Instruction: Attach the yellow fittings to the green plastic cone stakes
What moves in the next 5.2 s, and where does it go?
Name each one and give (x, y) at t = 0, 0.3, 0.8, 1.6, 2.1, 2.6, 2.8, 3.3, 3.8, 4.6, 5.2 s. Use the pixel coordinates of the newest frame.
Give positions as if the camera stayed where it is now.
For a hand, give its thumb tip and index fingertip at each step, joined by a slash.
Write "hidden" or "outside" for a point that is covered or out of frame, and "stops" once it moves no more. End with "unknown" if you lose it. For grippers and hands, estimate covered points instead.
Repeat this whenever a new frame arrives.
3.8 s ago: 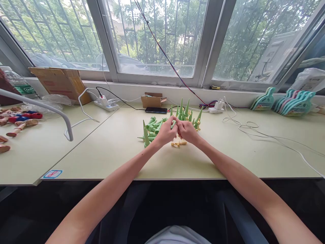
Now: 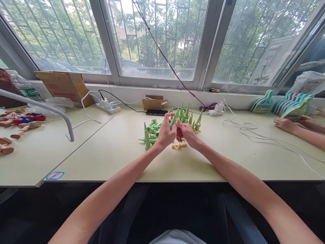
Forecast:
green plastic cone stake: (173, 121) (173, 121) (174, 122) (174, 122) (175, 122) (176, 124) (176, 125) (179, 123) (181, 128) (180, 132) (179, 129)
left hand: (176, 124)/(175, 116) (176, 123)/(173, 116) (176, 124)/(175, 118) (178, 123)/(177, 120) (180, 125)/(179, 129) (179, 128)/(178, 131) (179, 128)/(178, 131) (177, 122)/(175, 121) (180, 120)/(176, 123) (183, 124)/(178, 122) (179, 118)/(176, 121)
right hand: (178, 118)/(179, 132) (178, 118)/(179, 133) (177, 119)/(179, 133) (176, 121)/(181, 131) (179, 119)/(182, 129) (179, 122)/(184, 130) (179, 122)/(183, 129) (183, 116)/(185, 126) (181, 118)/(184, 128) (181, 119)/(185, 130) (182, 117)/(185, 128)

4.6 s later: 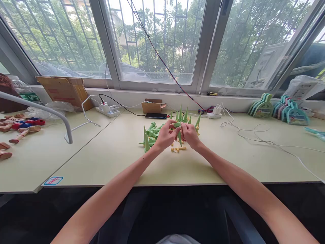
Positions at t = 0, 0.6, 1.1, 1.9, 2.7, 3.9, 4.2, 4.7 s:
left hand: (182, 127)/(178, 125) (178, 122)/(175, 125) (178, 121)/(176, 129) (177, 121)/(176, 130) stops

